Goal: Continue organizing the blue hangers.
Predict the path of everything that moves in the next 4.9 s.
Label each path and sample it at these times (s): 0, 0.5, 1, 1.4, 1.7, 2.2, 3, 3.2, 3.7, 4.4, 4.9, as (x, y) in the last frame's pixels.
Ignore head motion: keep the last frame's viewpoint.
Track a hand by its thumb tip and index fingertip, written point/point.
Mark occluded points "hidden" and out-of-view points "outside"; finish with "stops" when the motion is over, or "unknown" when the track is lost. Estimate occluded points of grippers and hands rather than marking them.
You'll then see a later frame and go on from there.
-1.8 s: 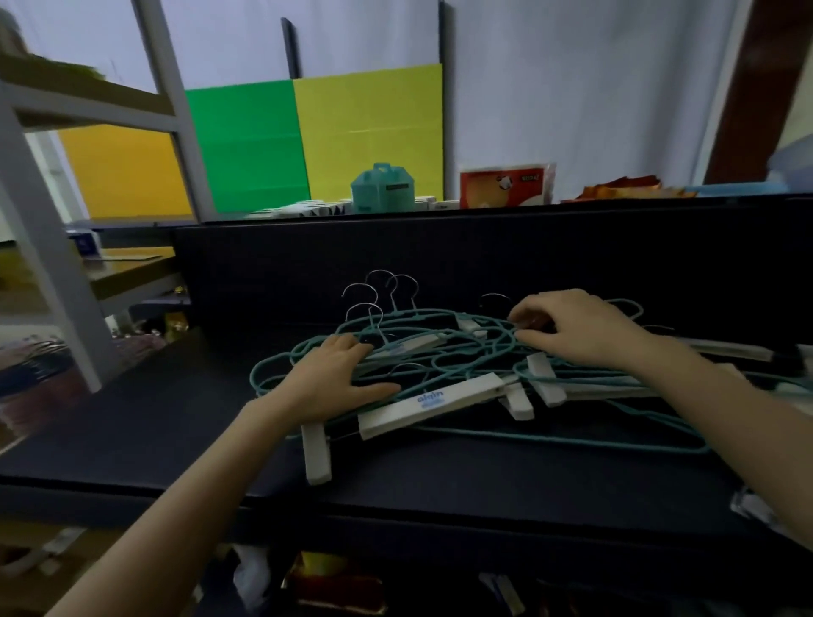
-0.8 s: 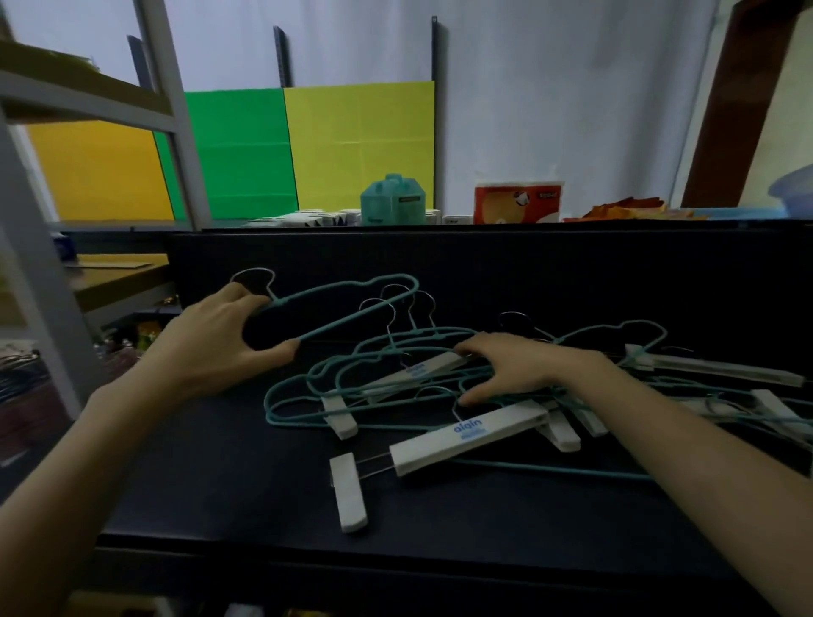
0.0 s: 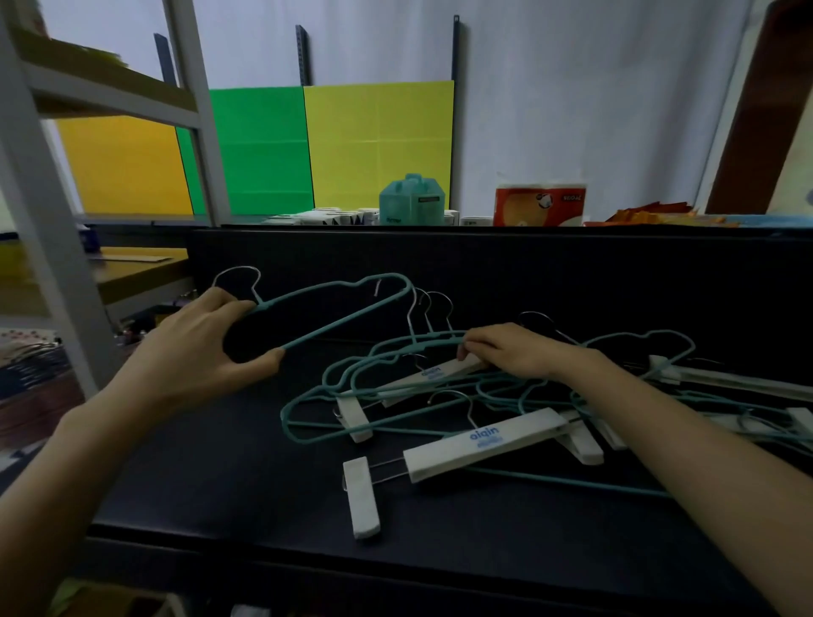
blue wire hanger: (269, 333) (267, 331) (265, 333) (263, 334) (305, 320) (605, 334) outside outside outside outside hidden
blue wire hanger: (417, 363) (406, 363) (389, 350) (396, 359) (430, 322) outside outside hidden outside outside outside
left hand: (289, 358)/(259, 294) (283, 361)/(253, 294) (281, 361)/(250, 297) (281, 363)/(254, 293) (319, 352)/(299, 283) (644, 375)/(582, 289) outside outside outside outside outside
right hand: (464, 342)/(457, 360) (450, 333)/(438, 345) (436, 308)/(424, 307) (437, 374)/(424, 312) (470, 345)/(470, 277) outside unknown

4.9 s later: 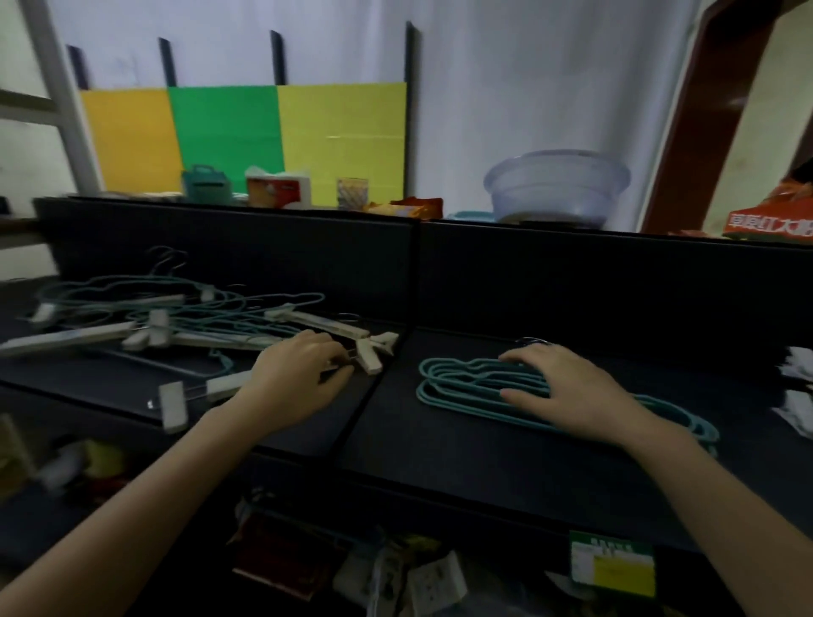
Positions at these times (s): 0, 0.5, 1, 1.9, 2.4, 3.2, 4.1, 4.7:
blue wire hanger: (253, 310) (253, 310) (253, 310) (253, 310) (230, 300) (206, 265) (225, 277) (434, 432)
blue wire hanger: hidden (147, 290) (147, 290) (147, 290) (147, 290) (141, 287) (162, 259) (350, 363)
left hand: (357, 356)/(355, 350) (162, 373)/(172, 367) (50, 361)/(66, 356) (158, 291)/(169, 290) (134, 278)/(146, 277) (121, 307)/(132, 267) (125, 278)/(166, 229) (312, 386)/(360, 310)
right hand: (494, 386)/(491, 348) (284, 379)/(286, 365) (172, 349)/(185, 338) (243, 307)/(267, 280) (224, 299)/(258, 278) (170, 269)/(262, 259) (181, 296)/(289, 279) (316, 520)/(596, 472)

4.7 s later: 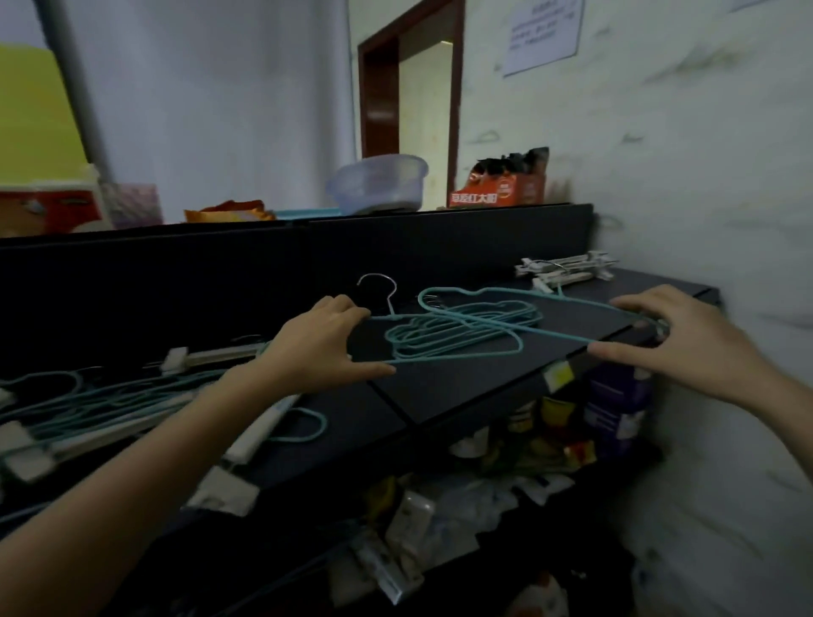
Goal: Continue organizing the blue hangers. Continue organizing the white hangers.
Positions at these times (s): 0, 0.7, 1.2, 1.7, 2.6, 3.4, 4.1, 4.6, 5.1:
blue wire hanger: (553, 315) (606, 293) (539, 270) (497, 275) (505, 303) hidden hidden hidden hidden
blue wire hanger: (396, 338) (478, 312) (465, 305) (472, 307) hidden hidden hidden hidden hidden
left hand: (400, 362)/(376, 297) (494, 325)/(463, 290) (483, 310)/(448, 285) (461, 303)/(438, 306) (363, 384)/(343, 383) outside outside outside outside
right hand: (597, 349)/(598, 302) (638, 310)/(635, 285) (564, 278)/(554, 259) (515, 282)/(491, 263) (446, 340)/(418, 328) (153, 461)/(134, 437) (32, 370)/(34, 355) (124, 358)/(132, 348) (162, 369)/(177, 355)

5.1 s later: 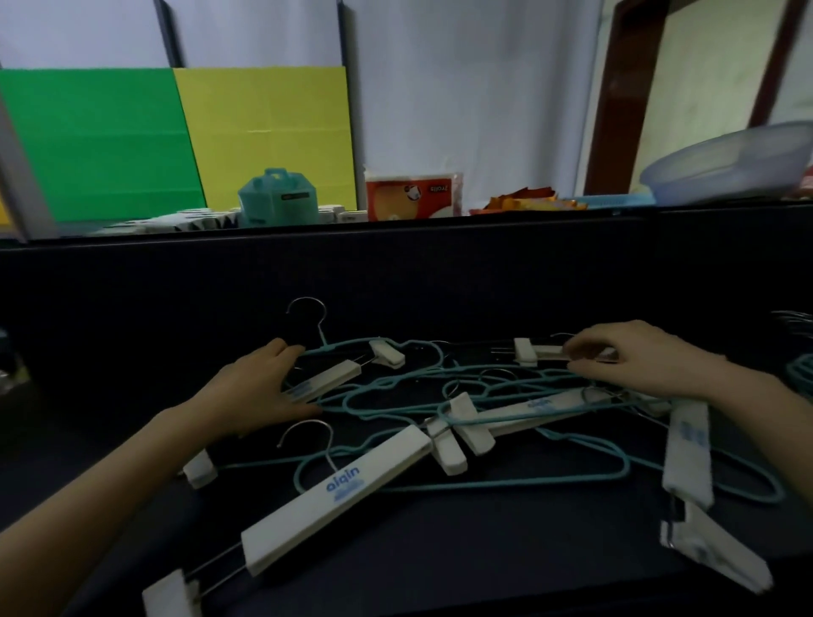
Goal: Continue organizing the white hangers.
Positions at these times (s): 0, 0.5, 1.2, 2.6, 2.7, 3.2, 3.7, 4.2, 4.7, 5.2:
blue wire hanger: (328, 369) (297, 341) (328, 336) (381, 304) (391, 301) (446, 310) (419, 324) (450, 310) (753, 342) outside
blue wire hanger: (559, 401) (559, 401) (558, 387) (606, 353) (624, 350) (679, 356) (637, 364) (759, 371) outside outside
left hand: (328, 403)/(311, 335) (301, 370)/(275, 302) (325, 372)/(308, 295) (383, 343)/(363, 258) (397, 340)/(372, 255) (452, 352)/(415, 259) (432, 362)/(392, 274) (460, 338)/(424, 255) (776, 378)/(705, 280) outside
right hand: (562, 366)/(555, 350) (587, 418)/(565, 373) (572, 391)/(569, 376) (653, 366)/(606, 375) (677, 363)/(622, 381) (693, 324)/(654, 374) (640, 367)/(637, 373) (750, 388)/(754, 356) outside outside

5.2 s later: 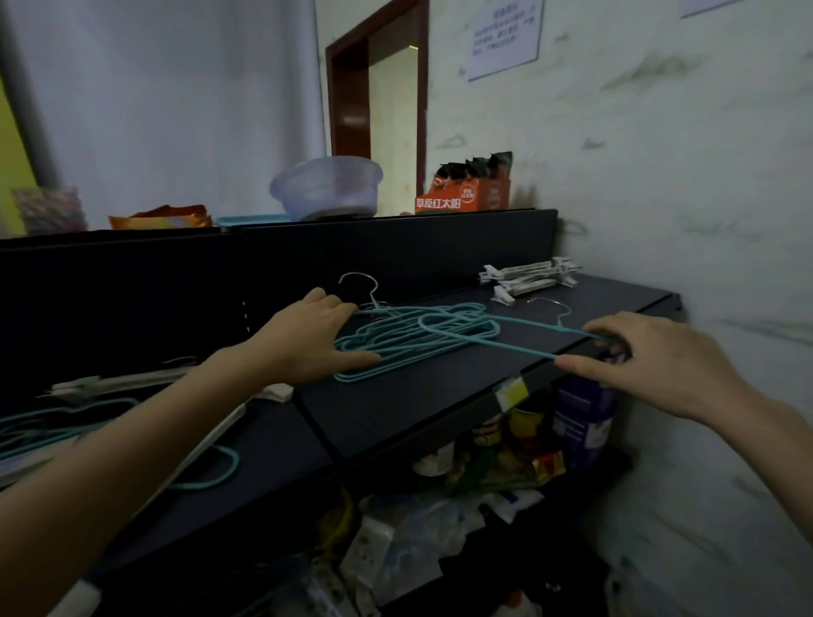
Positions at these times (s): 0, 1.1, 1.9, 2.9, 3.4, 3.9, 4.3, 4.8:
blue wire hanger: (379, 333) (420, 320) hidden hidden hidden hidden hidden hidden
blue wire hanger: (553, 341) (462, 281) (448, 314) hidden hidden hidden hidden hidden
left hand: (384, 351)/(361, 291) (412, 316)/(372, 308) (266, 369)/(241, 367) outside outside outside outside outside
right hand: (569, 362)/(570, 321) (475, 280)/(451, 276) (396, 326)/(370, 312) outside outside outside outside outside

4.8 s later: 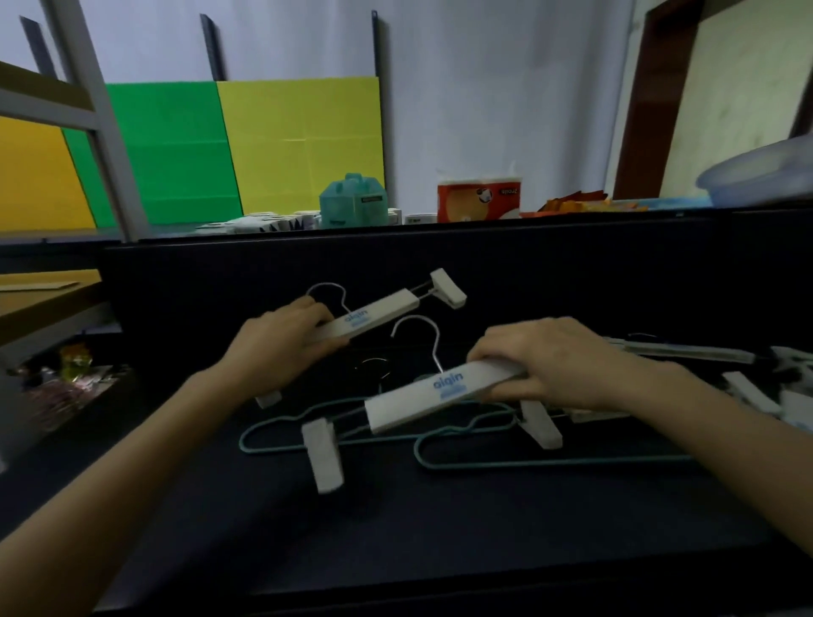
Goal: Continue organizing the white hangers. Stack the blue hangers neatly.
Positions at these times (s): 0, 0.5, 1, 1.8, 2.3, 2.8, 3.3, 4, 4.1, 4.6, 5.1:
white clip hanger: (358, 319) (484, 289) outside outside outside outside outside outside outside outside hidden
white clip hanger: (447, 389) (667, 378) outside outside outside outside outside outside outside outside hidden
left hand: (352, 331)/(338, 317) (472, 299)/(460, 274) outside outside outside outside outside outside outside outside outside
right hand: (471, 393)/(458, 364) (694, 402)/(686, 373) outside outside outside outside outside outside outside outside outside

